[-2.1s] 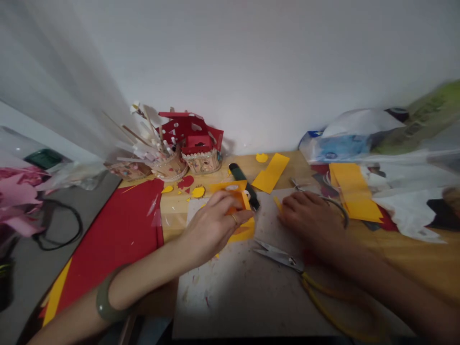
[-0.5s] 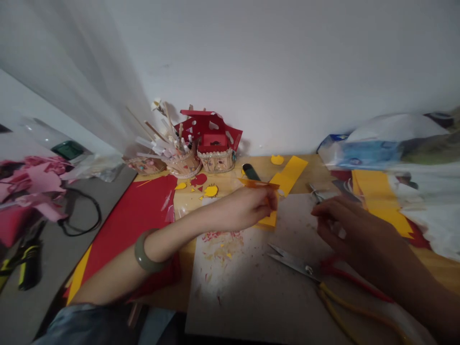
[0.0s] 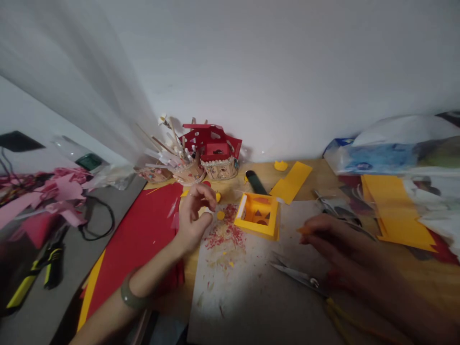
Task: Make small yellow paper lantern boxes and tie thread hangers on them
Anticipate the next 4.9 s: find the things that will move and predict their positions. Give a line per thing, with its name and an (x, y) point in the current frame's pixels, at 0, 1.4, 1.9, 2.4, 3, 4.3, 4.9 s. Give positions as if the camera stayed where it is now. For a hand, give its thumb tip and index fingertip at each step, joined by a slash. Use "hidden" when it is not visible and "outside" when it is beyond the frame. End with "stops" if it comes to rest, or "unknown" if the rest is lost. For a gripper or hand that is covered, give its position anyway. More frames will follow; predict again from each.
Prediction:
yellow paper lantern box with cut-outs: (258, 215) (245, 242) (257, 247) stops
small yellow paper strip: (305, 231) (262, 265) (261, 273) (260, 282) hidden hidden hidden
left hand: (210, 210)/(214, 201) (240, 269)/(234, 240) (246, 280)/(240, 250) (247, 282)/(243, 248) (248, 285)/(243, 248) (247, 285)/(245, 251) (248, 281)/(243, 249)
right hand: (310, 231)/(306, 238) (278, 273)/(264, 264) unknown

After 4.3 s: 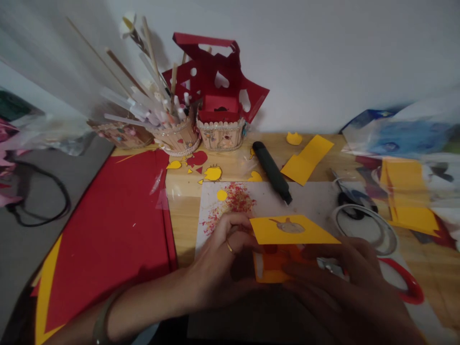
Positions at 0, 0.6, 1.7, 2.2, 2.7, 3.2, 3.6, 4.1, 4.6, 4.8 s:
yellow paper lantern box with cut-outs: (289, 249) (286, 251) (285, 252) (284, 251) (287, 252) (288, 254) (292, 261) (301, 274) (294, 273) (298, 273)
left hand: (264, 284)/(267, 249) (266, 280)/(266, 248) (264, 279)/(268, 238) (260, 283)/(267, 238) unknown
right hand: (293, 269)/(286, 268) (321, 277)/(321, 263) (323, 279)/(307, 262) (323, 276)/(310, 268) (327, 278)/(320, 259) (336, 284)/(316, 265) (335, 279)/(318, 262) (355, 278)/(338, 269) (335, 304)/(300, 283) (369, 325)/(314, 300)

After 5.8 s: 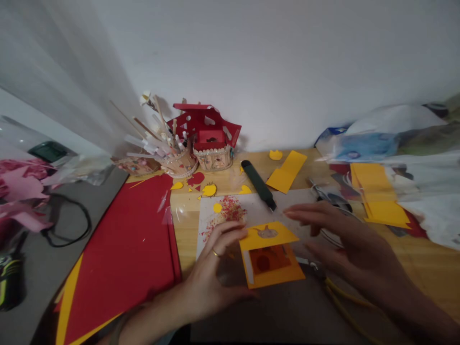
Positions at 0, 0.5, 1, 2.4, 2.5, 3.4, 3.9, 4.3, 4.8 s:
yellow paper lantern box with cut-outs: (270, 255) (264, 248) (258, 239) (258, 244) (258, 246) stops
left hand: (259, 296)/(249, 233) (257, 287)/(232, 224) (250, 265)/(239, 243) (252, 278)/(229, 230) (253, 283)/(226, 227) (249, 276)/(244, 236) (249, 277)/(248, 241) (246, 281)/(252, 245) (249, 284)/(256, 255)
right hand: (302, 233)/(285, 214) (302, 203)/(294, 187) (260, 271)/(249, 269) unknown

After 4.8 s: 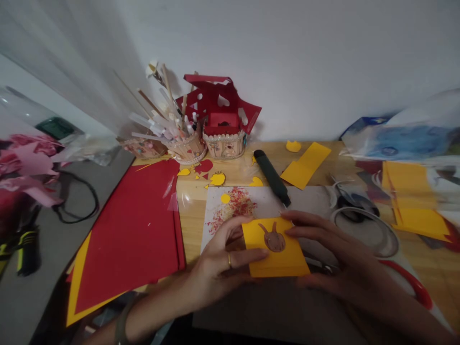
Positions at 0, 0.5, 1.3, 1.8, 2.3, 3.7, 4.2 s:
yellow paper lantern box with cut-outs: (275, 248) (275, 248) (278, 249) (278, 247) (279, 247) (246, 220) (249, 249)
left hand: (258, 283)/(269, 255) (259, 284)/(263, 243) (257, 278)/(265, 240) (256, 273)/(268, 237) (262, 284)/(251, 213) (217, 208)/(218, 195) (254, 278)/(191, 220)
right hand: (290, 274)/(284, 236) (291, 275)/(288, 242) (312, 278)/(302, 252) (291, 269)/(281, 226) (290, 260)/(283, 223) (335, 289)/(328, 256) (342, 289)/(328, 254)

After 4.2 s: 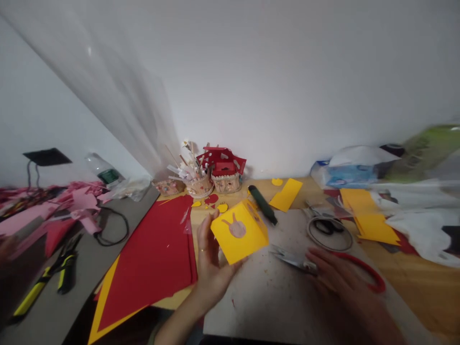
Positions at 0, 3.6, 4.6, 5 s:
yellow paper lantern box with cut-outs: (240, 232) (309, 324) (236, 261) (233, 254)
left hand: (245, 254)/(209, 214) outside/(254, 264) (230, 286)/(219, 271) (221, 284)/(224, 280)

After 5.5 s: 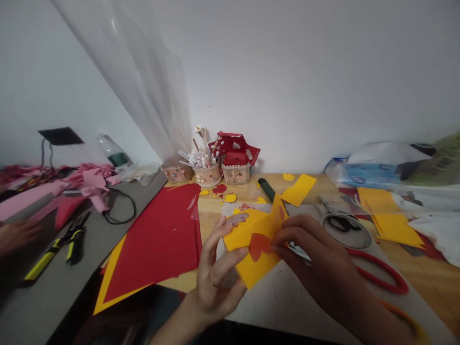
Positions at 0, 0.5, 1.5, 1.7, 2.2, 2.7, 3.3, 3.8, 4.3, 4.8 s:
yellow paper lantern box with cut-outs: (255, 241) (250, 231) (247, 238) (247, 244) (258, 232) (241, 230) (264, 268) (279, 277) (284, 269) (274, 233)
left hand: (240, 268)/(246, 252) (227, 243)/(223, 218) (230, 226)/(253, 228) (232, 231)/(257, 234) (233, 226)/(265, 233) (242, 236)/(267, 240) (227, 225)/(254, 225) (248, 299)/(256, 223) (257, 289)/(258, 251) (263, 215)/(261, 206)
right hand: (276, 238)/(276, 249) (334, 212)/(323, 198) (270, 259)/(266, 230) (269, 273)/(262, 246) (291, 242)/(271, 223) (262, 269)/(270, 205) (295, 289)/(292, 241) (311, 291)/(306, 290) (303, 287)/(312, 259) (290, 226)/(282, 210)

